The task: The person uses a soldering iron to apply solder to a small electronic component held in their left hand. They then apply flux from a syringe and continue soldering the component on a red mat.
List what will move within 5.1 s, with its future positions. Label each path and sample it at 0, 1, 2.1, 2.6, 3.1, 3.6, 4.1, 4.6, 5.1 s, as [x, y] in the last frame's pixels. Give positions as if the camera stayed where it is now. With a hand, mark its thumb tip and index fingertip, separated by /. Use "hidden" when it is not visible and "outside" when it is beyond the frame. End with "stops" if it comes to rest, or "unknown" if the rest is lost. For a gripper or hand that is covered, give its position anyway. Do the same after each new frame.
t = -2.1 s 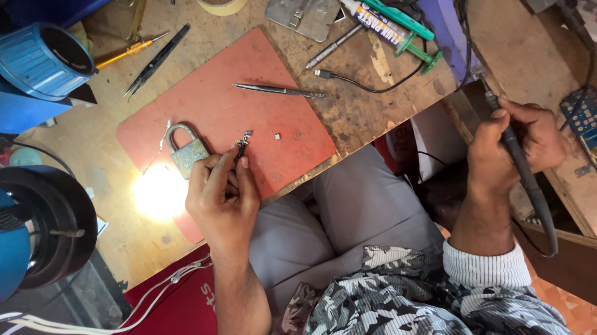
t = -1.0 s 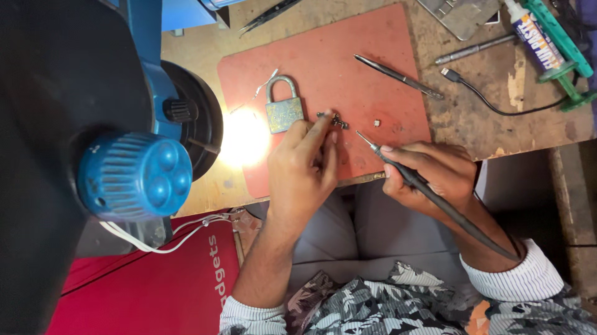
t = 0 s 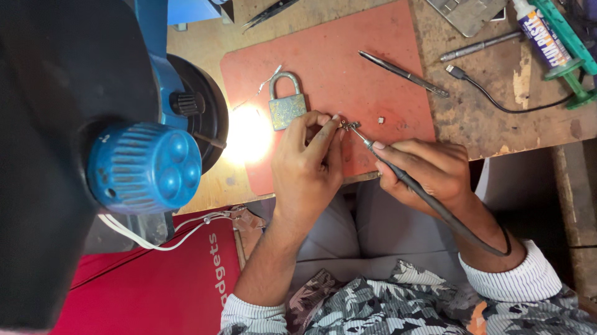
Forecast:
black soldering iron: [401, 173] [397, 174] outside hidden hidden hidden hidden hidden hidden
small black circuit board: [348, 125] [348, 125] [343, 136] [339, 145] [333, 149] [329, 145] [323, 144] [328, 144] [332, 146]
left hand: [339, 132]/[336, 117] [339, 132]/[336, 119] [334, 142]/[331, 133] [332, 151]/[329, 144] [327, 155]/[325, 148] [319, 148]/[318, 135] [311, 145]/[313, 143] [314, 148]/[312, 144] [316, 151]/[316, 146]
right hand: [383, 161]/[382, 145] [382, 160]/[380, 146] outside outside outside [400, 146]/[400, 135] [362, 144]/[366, 138] [342, 150]/[365, 115] [343, 148]/[362, 111]

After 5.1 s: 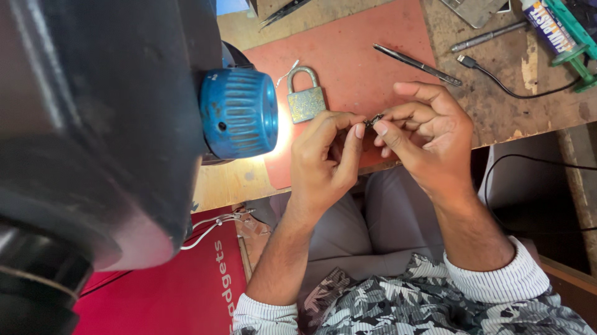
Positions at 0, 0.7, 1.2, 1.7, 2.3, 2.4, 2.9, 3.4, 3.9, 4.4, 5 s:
small black circuit board: [372, 122] [374, 124] [379, 129] [380, 125] [381, 129] [381, 128] [382, 131] [380, 128] [383, 124] [385, 119] [389, 121]
left hand: [359, 126]/[358, 121] [364, 129]/[364, 125] [368, 130]/[370, 123] [373, 133]/[370, 121] [373, 135]/[371, 123] [372, 136]/[372, 123] [375, 136]/[374, 127] [376, 136]/[375, 124] [370, 127]/[368, 117] [368, 139]/[382, 118] [371, 122]/[367, 99]
right hand: [381, 125]/[398, 88] [384, 126]/[383, 110] [388, 129]/[387, 123] [388, 128]/[385, 116] [388, 132]/[386, 122] [388, 131]/[386, 121] [390, 132]/[387, 124] [392, 131]/[388, 121] [399, 128]/[406, 124] [407, 117]/[415, 112] [444, 71]/[458, 69]

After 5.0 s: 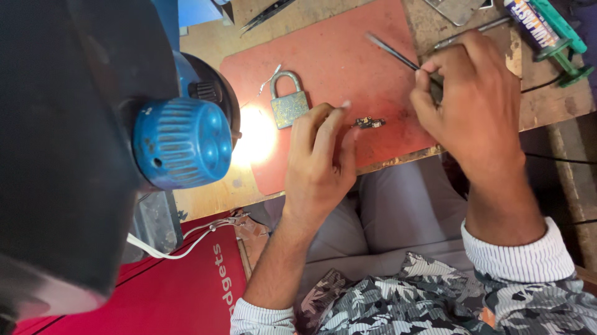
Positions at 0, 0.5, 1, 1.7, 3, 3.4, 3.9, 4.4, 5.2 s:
silver metal tweezers: [406, 61] [372, 100] [342, 135] stops
flux paste syringe with green plunger: [540, 32] [540, 32] [564, 27] [464, 152] [460, 157] [427, 170] [420, 169] [415, 175] [432, 165]
left hand: [350, 129]/[343, 107] [379, 146]/[380, 131] [356, 134]/[358, 126] [354, 127]/[360, 120] stops
right hand: [422, 74]/[435, 72] [473, 162]/[493, 142] [562, 71]/[586, 45] [486, 164]/[494, 155] [476, 168]/[484, 163] [440, 186]/[450, 189] [430, 186]/[433, 190] [422, 193]/[427, 194] [445, 187]/[449, 190]

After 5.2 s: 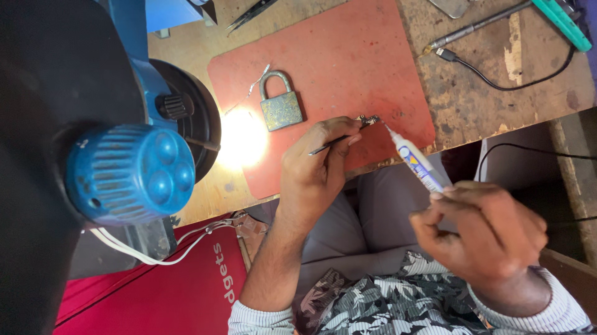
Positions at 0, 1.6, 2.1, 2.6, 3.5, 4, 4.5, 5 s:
black soldering iron: hidden hidden hidden hidden [478, 123] [471, 128] [477, 133] [482, 137]
small black circuit board: [368, 121] [371, 121] [375, 125] [374, 127] [382, 114] [389, 110] [391, 117] [394, 125]
silver metal tweezers: [337, 140] [338, 139] [334, 144] [333, 144] [348, 133] [354, 132] [357, 138] [359, 145]
flux paste syringe with green plunger: [425, 173] [491, 101] outside stops
left hand: [345, 134]/[350, 127] [346, 135]/[350, 127] [349, 138]/[351, 131] [349, 139]/[350, 131] [354, 127]/[362, 119] [363, 127]/[370, 119] [364, 135]/[373, 124] [366, 141]/[374, 132]
right hand: [440, 195]/[444, 198] [504, 137]/[520, 140] unknown

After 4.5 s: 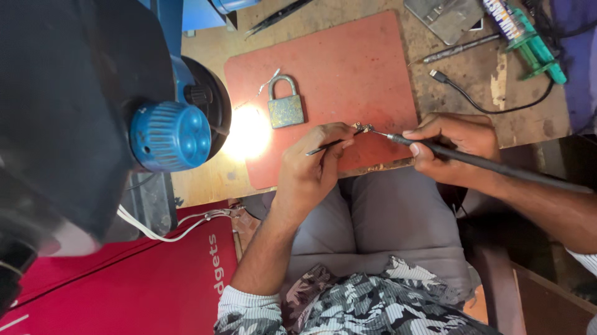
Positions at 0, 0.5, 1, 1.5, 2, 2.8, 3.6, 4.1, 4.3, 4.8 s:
black soldering iron: [438, 150] [443, 154] [446, 157] [445, 158] [441, 164] [436, 155] [434, 158] stops
right hand: [414, 143]/[413, 131] [416, 147]/[417, 139] [417, 149]/[416, 139] [414, 150]/[414, 140] [410, 157]/[409, 146] [412, 150]/[411, 138] [410, 152]/[408, 142] stops

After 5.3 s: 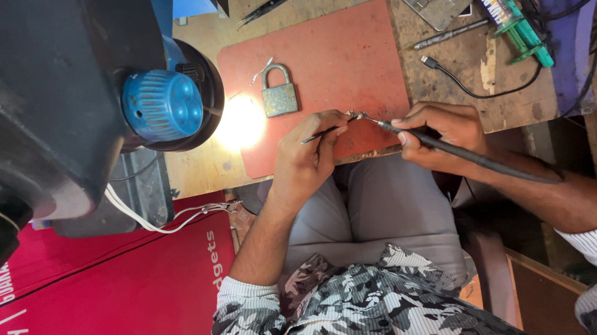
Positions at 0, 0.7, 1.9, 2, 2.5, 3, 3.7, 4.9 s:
black soldering iron: [425, 139] [421, 144] [424, 139] [424, 139] [422, 140] [426, 139] [423, 142] [504, 148]
right hand: [401, 133]/[400, 122] [397, 139]/[395, 126] [399, 136]/[397, 124] [399, 135]/[398, 123] [398, 135]/[397, 124] [402, 133]/[400, 123] [399, 137]/[399, 125] [471, 131]/[478, 113]

